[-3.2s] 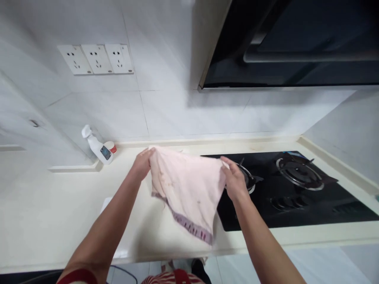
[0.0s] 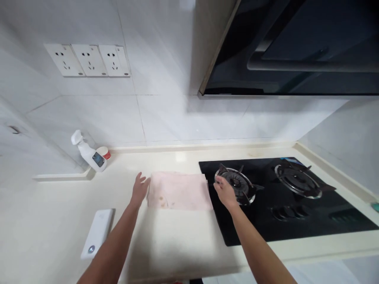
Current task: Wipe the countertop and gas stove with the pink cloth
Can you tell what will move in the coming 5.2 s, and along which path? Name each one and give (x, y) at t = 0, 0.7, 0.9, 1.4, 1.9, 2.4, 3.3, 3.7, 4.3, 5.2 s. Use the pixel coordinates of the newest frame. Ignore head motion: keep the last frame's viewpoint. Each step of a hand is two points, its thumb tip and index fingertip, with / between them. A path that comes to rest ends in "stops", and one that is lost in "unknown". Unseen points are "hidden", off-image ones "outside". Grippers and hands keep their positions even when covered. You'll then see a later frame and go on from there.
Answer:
pink cloth with purple stripe: (179, 191) (181, 194) (182, 197) (166, 197) (178, 220) (193, 189) (203, 224) (199, 226) (195, 199) (190, 190)
left hand: (148, 180)/(144, 176) (151, 205)/(153, 200) (151, 210)/(153, 203) (138, 221)/(140, 216) (139, 220)/(139, 213) (140, 221)/(140, 214) (141, 219)/(140, 213) (141, 219)/(140, 213) (141, 220)/(140, 214) (199, 183)/(198, 181)
right hand: (216, 184)/(215, 179) (204, 197)/(206, 198) (206, 195)/(207, 193) (173, 201)/(169, 195) (174, 236)/(175, 218) (182, 194)/(192, 181) (197, 235)/(199, 224) (198, 216)/(201, 205) (192, 194)/(203, 185) (208, 199)/(206, 194)

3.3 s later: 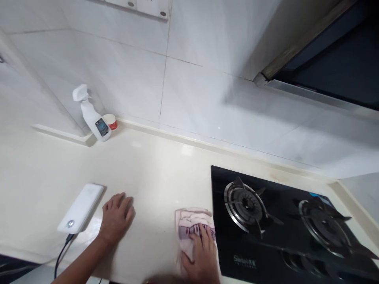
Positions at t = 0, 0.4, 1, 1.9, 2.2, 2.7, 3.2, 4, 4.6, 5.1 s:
pink cloth with purple stripe: (195, 235) (192, 237) (195, 204) (192, 193) (193, 194) (195, 195) (196, 191) (183, 210) (185, 188) (202, 195)
left hand: (130, 207)/(131, 199) (130, 207)/(131, 200) (130, 207)/(131, 200) (205, 190)/(205, 186) (208, 188)/(208, 183) (209, 193)/(209, 188) (210, 188)/(210, 183) (207, 225)/(210, 213) (149, 196)/(148, 188) (149, 196)/(148, 188)
right hand: (186, 244)/(191, 232) (193, 226)/(199, 213) (193, 198)/(207, 192) (210, 211)/(209, 204) (211, 210)/(210, 205) (210, 210)/(210, 205) (210, 210)/(212, 205) (216, 211)/(215, 207) (184, 196)/(185, 186) (200, 205)/(203, 197)

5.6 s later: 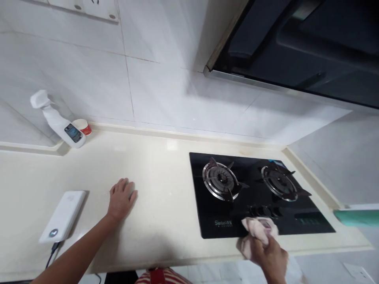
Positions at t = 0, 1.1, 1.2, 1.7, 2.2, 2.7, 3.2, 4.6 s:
pink cloth with purple stripe: (258, 235) (145, 150) (128, 153) (157, 154) (149, 174) (142, 243) hidden (122, 152)
left hand: (134, 192)/(133, 185) (132, 195)/(133, 187) (132, 195)/(132, 187) (132, 194)/(133, 187) (128, 192)/(127, 182) (106, 233)/(109, 223) (107, 241)/(110, 232) (101, 247)/(100, 233)
right hand: (254, 238)/(256, 233) (134, 153)/(142, 144) (115, 161)/(121, 149) (152, 160)/(153, 152) (141, 189)/(143, 175) (137, 271)/(134, 254) unknown

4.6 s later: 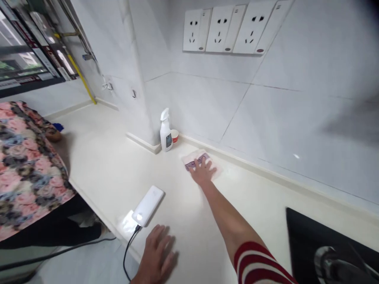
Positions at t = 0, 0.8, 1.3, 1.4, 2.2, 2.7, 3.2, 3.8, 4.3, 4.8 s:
pink cloth with purple stripe: (198, 164) (170, 240) outside outside outside outside outside outside (154, 245) outside
left hand: (167, 252)/(171, 238) (151, 265)/(153, 248) (175, 254)/(179, 246) (180, 251)/(183, 244) (183, 249)/(184, 241) (184, 251)/(185, 241) (185, 251)/(186, 243) (161, 268)/(167, 261) (142, 269)/(148, 262) (172, 255)/(175, 251)
right hand: (190, 167)/(196, 160) (158, 262)/(156, 240) outside outside outside outside outside outside (135, 263)/(133, 242) outside

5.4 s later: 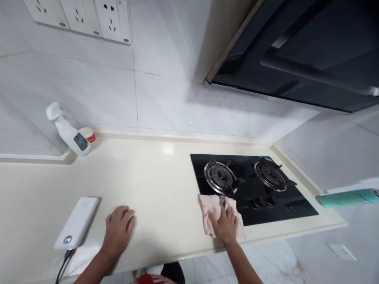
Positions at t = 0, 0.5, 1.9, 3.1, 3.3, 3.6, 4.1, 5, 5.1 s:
pink cloth with purple stripe: (221, 215) (182, 205) (124, 163) (162, 210) (157, 209) (162, 206) (148, 156) (132, 227) (127, 234)
left hand: (133, 217)/(134, 213) (132, 218)/(133, 212) (129, 220)/(132, 213) (150, 222)/(153, 209) (167, 228)/(166, 206) (174, 224)/(173, 204) (159, 162)/(153, 154) (135, 249)/(141, 222) (129, 258)/(135, 227)
right hand: (212, 210)/(221, 203) (175, 209)/(179, 197) (108, 167)/(114, 155) (185, 196)/(182, 189) (197, 192)/(197, 184) stops

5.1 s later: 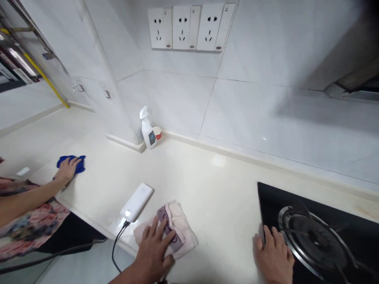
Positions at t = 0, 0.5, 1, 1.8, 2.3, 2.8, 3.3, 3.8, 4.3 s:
pink cloth with purple stripe: (167, 232) (185, 168) (205, 255) (165, 211) (144, 245) (170, 260) outside (163, 260) (164, 259)
left hand: (164, 256)/(175, 231) (198, 176)/(190, 163) outside/(217, 264) (165, 228)/(168, 213) (137, 267)/(147, 245) outside/(178, 259) outside (150, 282)/(168, 262) outside/(174, 257)
right hand: (258, 238)/(265, 227) (258, 237)/(266, 227) (262, 240)/(267, 229) stops

